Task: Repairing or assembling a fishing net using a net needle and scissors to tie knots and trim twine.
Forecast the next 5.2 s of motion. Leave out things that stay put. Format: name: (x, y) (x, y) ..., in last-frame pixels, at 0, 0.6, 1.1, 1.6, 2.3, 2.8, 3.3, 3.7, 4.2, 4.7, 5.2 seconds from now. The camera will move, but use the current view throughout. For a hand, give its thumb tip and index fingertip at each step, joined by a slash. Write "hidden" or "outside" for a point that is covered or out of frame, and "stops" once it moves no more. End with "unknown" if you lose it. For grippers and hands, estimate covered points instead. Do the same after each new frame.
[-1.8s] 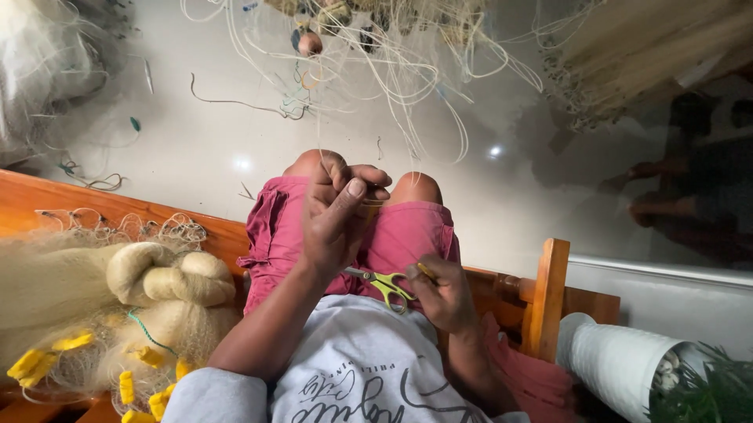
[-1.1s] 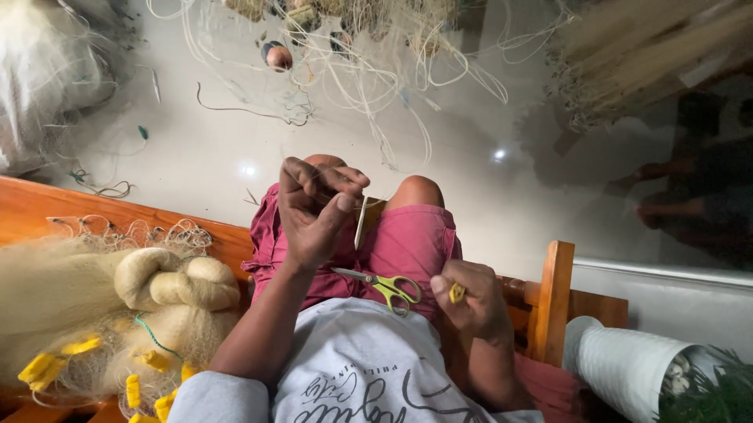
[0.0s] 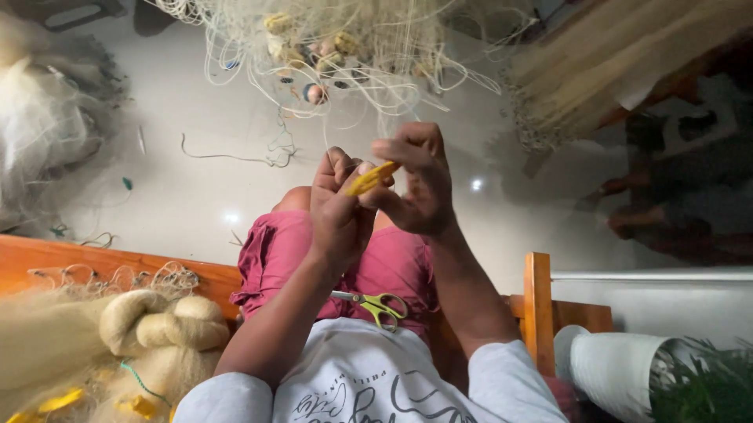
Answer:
yellow netting needle: (374, 177) (485, 225) (419, 221) (478, 171) (498, 220) (494, 209) (489, 211) (470, 213) (444, 251) (491, 231) (439, 191)
thin clear fishing twine: (351, 168) (376, 179) (375, 184) (380, 203) (413, 194) (411, 193) (393, 212) (404, 221) (371, 220) (388, 203) (390, 199)
left hand: (365, 171)/(341, 178) (366, 152)/(343, 158) (380, 171)/(354, 159) (357, 191)/(359, 175) (388, 185)/(361, 182) (379, 188)/(361, 184) (356, 204)/(350, 197) (386, 221)/(379, 213) (346, 210)/(340, 202) (360, 193)/(354, 183) (380, 204)/(373, 191)
right hand: (369, 194)/(383, 141) (485, 239)/(477, 237) (412, 235)/(380, 227) (431, 175)/(422, 173) (462, 204)/(461, 202) (463, 195)/(463, 195) (454, 201)/(453, 201) (438, 208)/(435, 207) (424, 260)/(410, 260) (506, 252)/(490, 198) (448, 190)/(457, 171)

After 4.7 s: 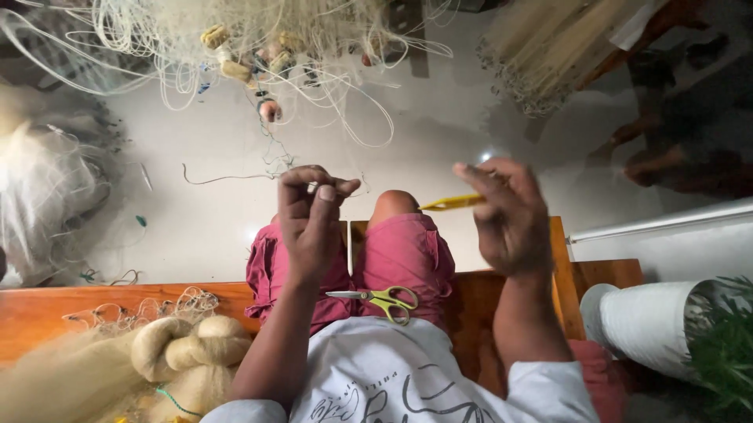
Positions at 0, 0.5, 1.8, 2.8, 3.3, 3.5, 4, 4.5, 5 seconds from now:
yellow netting needle: (456, 202) (398, 172) (377, 279) (373, 192) (482, 306) (406, 219) (347, 288) (333, 302) (361, 316)
left hand: (324, 189)/(316, 180) (346, 196)/(338, 185) (352, 198)/(325, 183) (331, 194)/(337, 190) (350, 194)/(343, 190) (349, 195)/(341, 191) (353, 197)/(336, 195) (352, 200)/(337, 198) (348, 212)/(337, 207)
right hand: (473, 221)/(453, 170) (404, 170)/(413, 148) (387, 283)/(365, 275) (382, 182)/(361, 191) (437, 316)/(441, 301) (400, 243)/(390, 232) (332, 297)/(322, 242) (325, 308)/(305, 256) (325, 299)/(306, 278)

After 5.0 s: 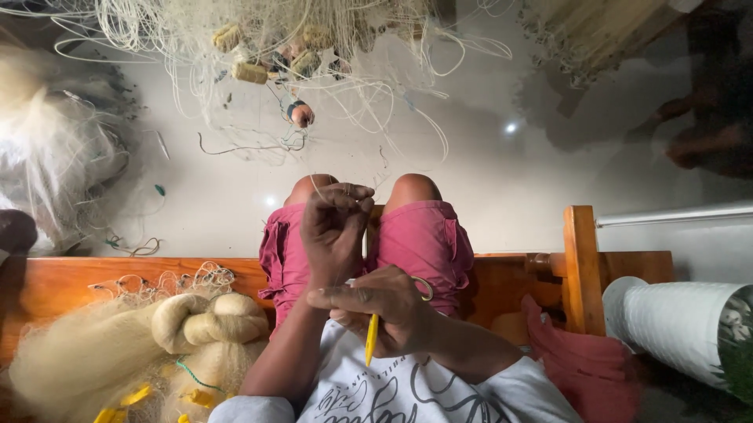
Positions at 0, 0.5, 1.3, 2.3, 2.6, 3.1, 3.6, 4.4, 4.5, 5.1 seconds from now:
yellow netting needle: (372, 334) (403, 247) (356, 180) (411, 268) (422, 236) (447, 234) (443, 234) (431, 250) (424, 254) (382, 285)
thin clear fishing twine: (364, 207) (348, 201) (341, 164) (364, 187) (346, 173) (368, 182) (365, 178) (356, 207) (348, 194) (331, 221)
left hand: (362, 210)/(351, 207) (323, 191)/(332, 191) (351, 173)/(358, 170) (344, 168)/(354, 174) (308, 167)/(332, 153) (331, 176)/(343, 160) (334, 174)/(349, 158) (334, 197)/(343, 186) (313, 199)/(324, 198) (297, 205)/(289, 207)
right hand: (334, 313)/(314, 292) (400, 257)/(382, 216) (360, 198)/(365, 151) (397, 266)/(387, 259) (409, 240)/(403, 234) (429, 232)/(417, 227) (426, 236)/(415, 230) (414, 249)/(404, 244) (409, 255)/(400, 249) (367, 277)/(356, 273)

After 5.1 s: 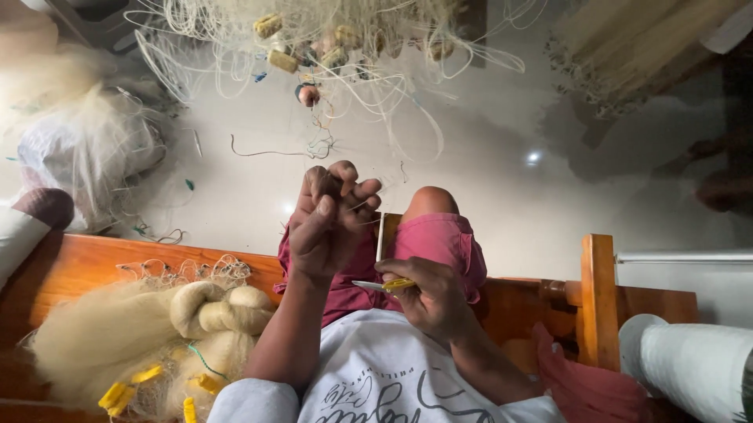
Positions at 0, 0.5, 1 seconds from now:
yellow netting needle: (399, 284) (397, 212) (383, 200)
thin clear fishing twine: (356, 219) (369, 197) (358, 200)
left hand: (328, 200)/(320, 202) (366, 211)/(341, 206) (376, 207)/(351, 212)
right hand: (385, 275)/(375, 270) (416, 221)/(409, 209) (399, 209)/(396, 214)

